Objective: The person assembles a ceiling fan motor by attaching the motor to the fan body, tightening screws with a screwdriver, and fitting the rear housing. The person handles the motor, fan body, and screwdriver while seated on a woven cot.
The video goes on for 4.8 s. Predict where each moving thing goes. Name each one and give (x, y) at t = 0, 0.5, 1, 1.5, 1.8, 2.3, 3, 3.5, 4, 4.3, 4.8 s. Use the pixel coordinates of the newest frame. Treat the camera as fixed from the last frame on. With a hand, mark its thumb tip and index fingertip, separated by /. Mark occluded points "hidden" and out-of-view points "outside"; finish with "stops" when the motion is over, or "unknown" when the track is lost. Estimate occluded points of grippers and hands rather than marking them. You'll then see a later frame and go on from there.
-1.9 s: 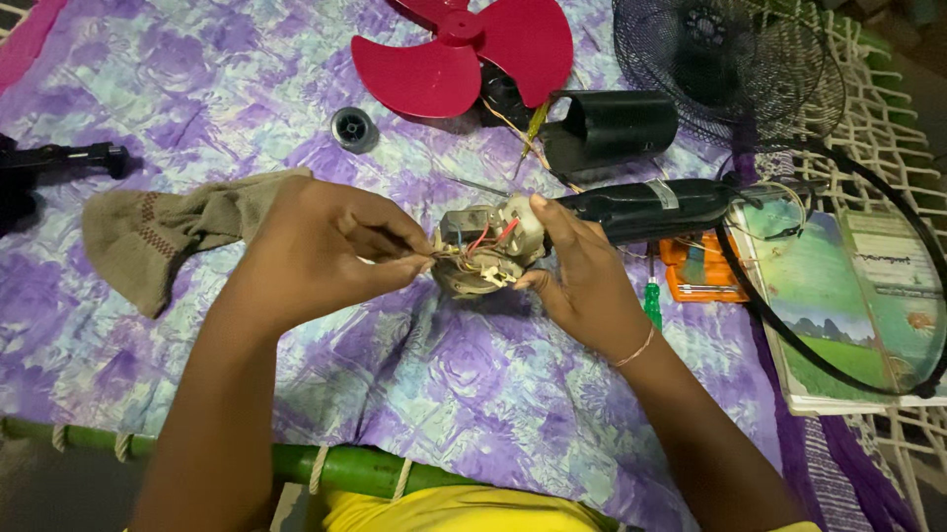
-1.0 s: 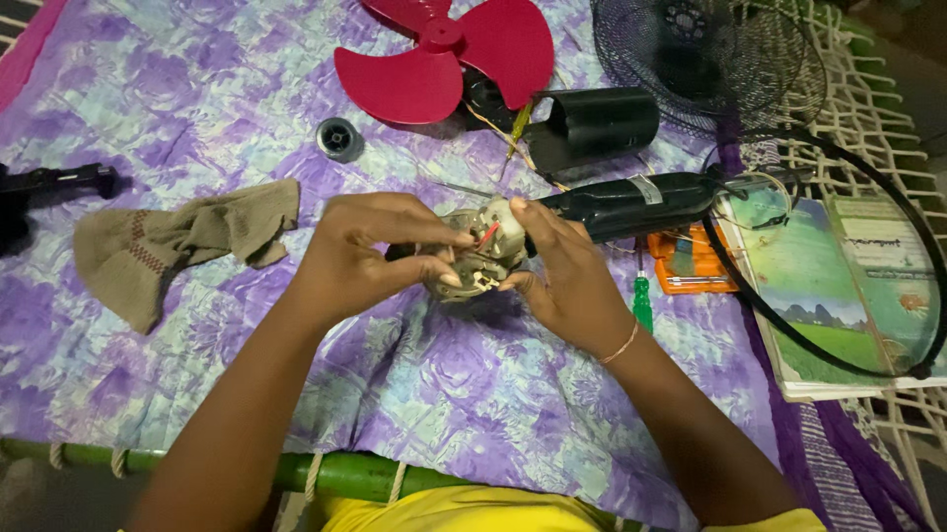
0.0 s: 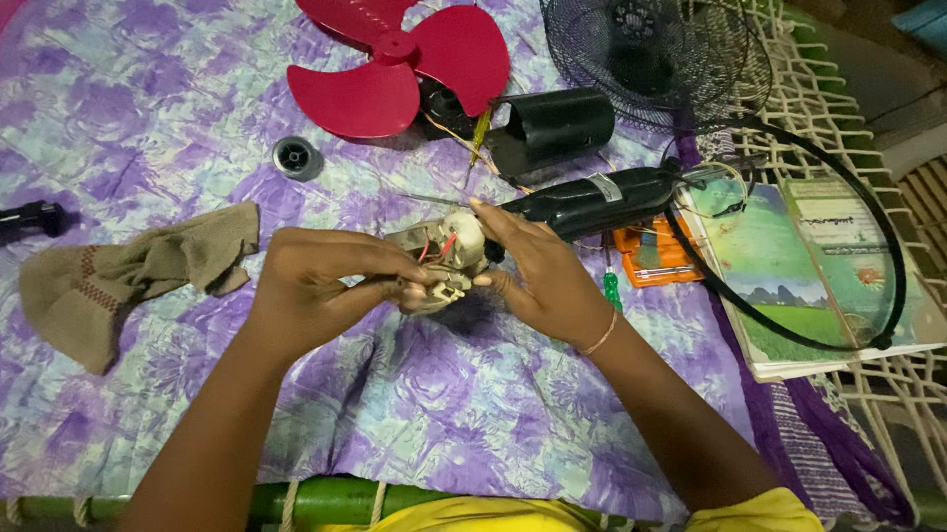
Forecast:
fan motor with black stand body: (539, 208) (542, 209) (545, 211) (545, 209) (517, 216) (519, 215) (514, 193) (446, 217) (522, 233) (532, 233) (534, 214)
black cylindrical vented motor housing: (550, 130) (550, 130) (550, 130) (550, 130) (550, 130) (547, 123) (566, 73) (534, 192) (605, 272) (602, 280) (583, 274)
left hand: (404, 292)/(418, 265) (361, 252)/(352, 240) (379, 270)/(393, 237) (403, 262)/(405, 242) (392, 252)/(387, 236) (393, 252)/(383, 233) (366, 208)/(362, 188) (349, 175)/(353, 164) (422, 282)/(434, 273) (434, 290)/(442, 282) (420, 245)/(427, 237)
right hand: (473, 285)/(480, 201) (472, 281)/(494, 191) (476, 279)/(497, 188) (476, 279)/(495, 191) (536, 188)/(546, 143) (522, 164)/(592, 79) (613, 142)/outside (543, 226)/(562, 111) (581, 254)/(594, 151) (581, 219)/(613, 171) (584, 219)/(604, 189)

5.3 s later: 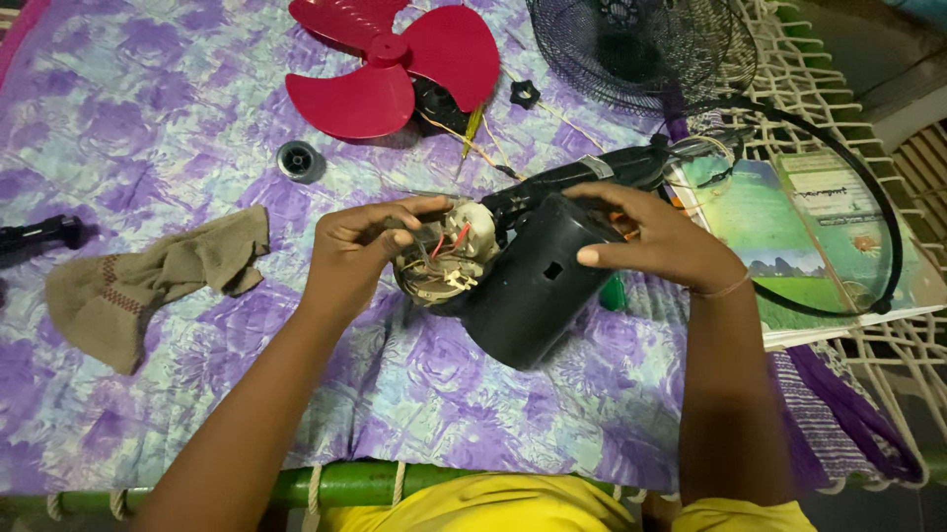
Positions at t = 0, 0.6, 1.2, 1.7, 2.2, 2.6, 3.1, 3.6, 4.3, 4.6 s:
fan motor with black stand body: (521, 199) (446, 248) (418, 274) hidden hidden hidden hidden hidden hidden hidden
black cylindrical vented motor housing: (539, 281) (604, 209) (539, 189) (351, 220) (389, 236) (400, 219) (439, 196) (438, 192) (433, 183) (433, 172)
left hand: (409, 233)/(421, 224) (409, 232)/(418, 221) (405, 231)/(410, 213) (408, 240)/(412, 233) (431, 265)/(439, 245) (425, 255)/(432, 237) (417, 249)/(421, 223) (419, 250)/(425, 227) (402, 240)/(408, 212) (404, 240)/(407, 222)
right hand: (593, 259)/(571, 198) (771, 146)/(690, 124) (665, 145)/(656, 67) (354, 261)/(427, 48) (437, 297)/(474, 53) (430, 285)/(475, 70) (453, 241)/(488, 82) (454, 236)/(481, 68) (474, 218)/(485, 64) (482, 233)/(496, 90)

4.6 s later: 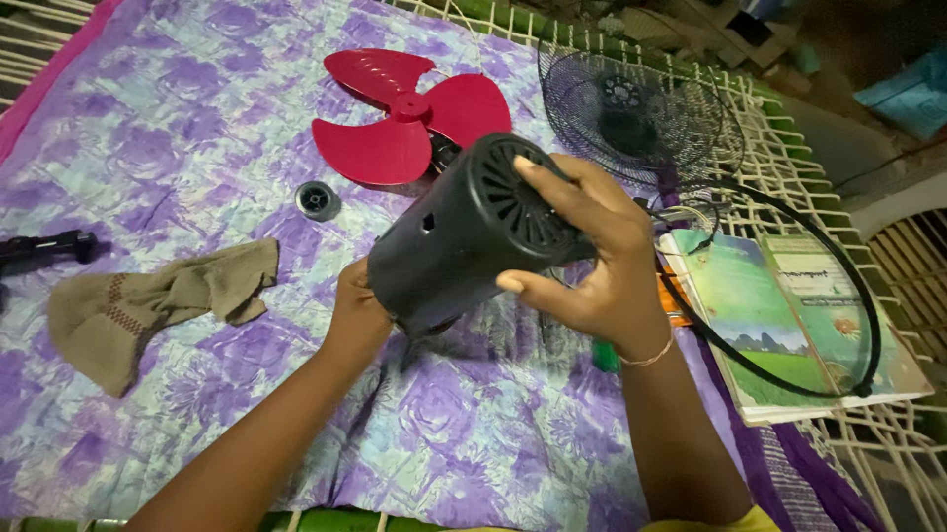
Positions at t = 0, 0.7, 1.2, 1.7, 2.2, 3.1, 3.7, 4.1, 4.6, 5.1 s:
fan motor with black stand body: hidden (655, 209) (653, 219) (648, 221) (605, 233) (598, 226) (581, 231) (575, 232) stops
black cylindrical vented motor housing: (473, 233) (502, 250) (514, 254) (507, 263) (473, 284) (466, 290) (455, 292) stops
left hand: (416, 282)/(420, 266) (416, 299)/(430, 254) (410, 304)/(428, 282) (399, 303)/(391, 265) (393, 338)/(420, 260) (420, 356)/(426, 262) (408, 360)/(422, 267) (410, 337)/(404, 262) (408, 322)/(398, 302) (400, 320)/(398, 310)
right hand: (500, 286)/(526, 166) (550, 319)/(571, 191) (557, 325)/(577, 180) (549, 326)/(556, 181) (506, 341)/(489, 213) (519, 337)/(490, 216) (500, 341)/(475, 218) stops

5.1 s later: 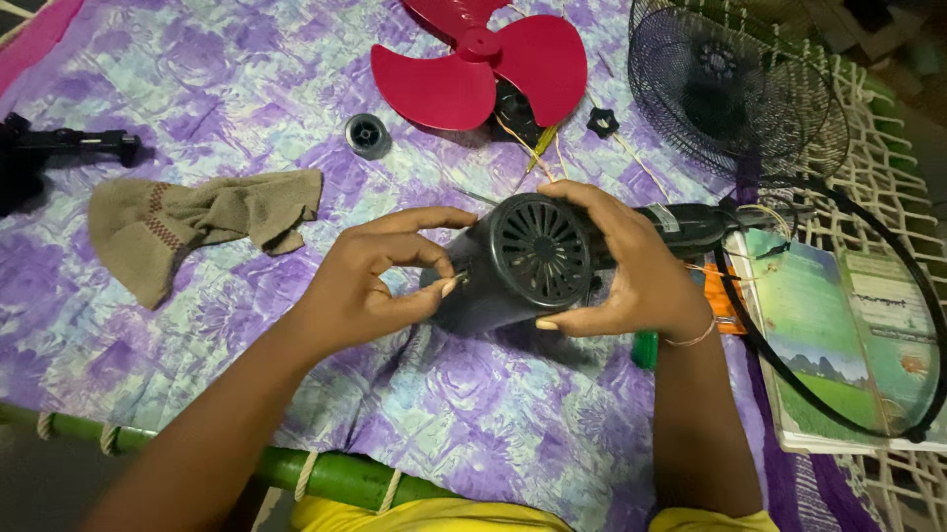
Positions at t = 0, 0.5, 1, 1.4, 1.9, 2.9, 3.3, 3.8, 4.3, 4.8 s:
fan motor with black stand body: (663, 228) (663, 226) (613, 215) (633, 222) (634, 247) hidden hidden (643, 228) (617, 246) (618, 244)
black cylindrical vented motor housing: (511, 265) (508, 262) (493, 208) (505, 234) (494, 278) (632, 283) (641, 285) (518, 257) (502, 275) (497, 288)
left hand: (448, 289)/(447, 278) (430, 283)/(433, 269) (421, 240)/(425, 229) (422, 258)/(406, 227) (457, 288)/(439, 205) (593, 367)/(579, 241) (615, 373)/(591, 240) (506, 313)/(510, 223) (477, 328)/(503, 235) (472, 331)/(501, 242)
right hand: (545, 326)/(547, 190) (538, 332)/(547, 185) (449, 302)/(456, 212) (456, 296)/(472, 225) (478, 301)/(486, 277) (636, 353)/(665, 324) (673, 366)/(692, 323) (505, 301)/(522, 279) (490, 311)/(497, 297) (492, 316)/(529, 246)

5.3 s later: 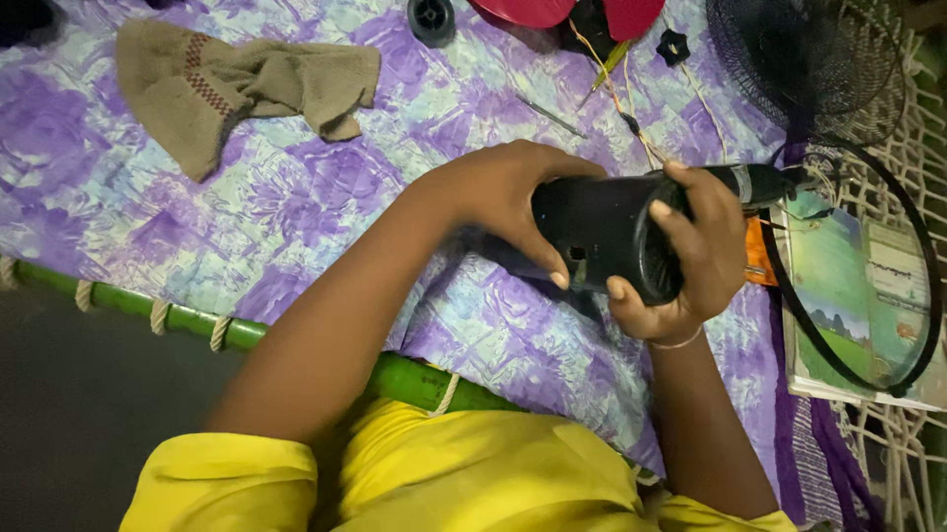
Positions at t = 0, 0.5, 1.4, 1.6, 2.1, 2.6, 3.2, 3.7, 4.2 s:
fan motor with black stand body: (743, 185) (764, 183) (767, 163) (764, 161) (780, 158) (762, 153) (769, 142) (742, 140) (717, 138)
black cylindrical vented motor housing: (607, 235) (613, 218) (599, 130) (593, 141) (601, 177) (634, 189) (628, 192) (610, 188) (594, 203)
left hand: (550, 281)/(602, 182) (569, 277)/(608, 166) (600, 209)/(581, 71) (588, 219)/(573, 80) (596, 247)/(572, 115) (600, 267)/(591, 131) (578, 246)/(565, 224) (533, 226)/(530, 209) (532, 257)/(512, 220)
right hand: (606, 275)/(655, 199) (596, 255)/(649, 172) (658, 143)/(641, 132) (658, 144)/(640, 133) (748, 163)/(658, 116) (614, 272)/(696, 67) (620, 269)/(654, 116) (614, 248)/(649, 105) (594, 265)/(631, 130)

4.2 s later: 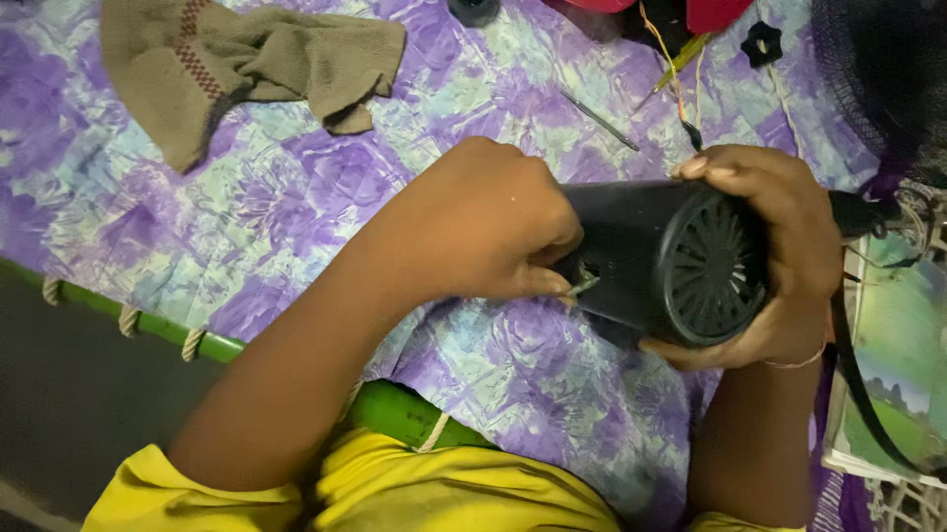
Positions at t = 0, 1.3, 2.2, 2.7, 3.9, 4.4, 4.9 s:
fan motor with black stand body: (846, 211) (848, 241) (858, 241) (848, 226) outside outside (433, 49)
black cylindrical vented motor housing: (651, 259) (640, 141) (652, 192) (649, 169) outside (723, 266) (583, 198)
left hand: (560, 301)/(543, 252) (557, 254)/(544, 122) (567, 280)/(577, 132) (579, 279)/(583, 131) outside/(932, 330) unknown
right hand: (634, 332)/(724, 176) (650, 173)/(710, 40) (651, 288)/(745, 145) (654, 252)/(694, 168) outside (573, 97)/(631, 11) (388, 177)/(393, 111)

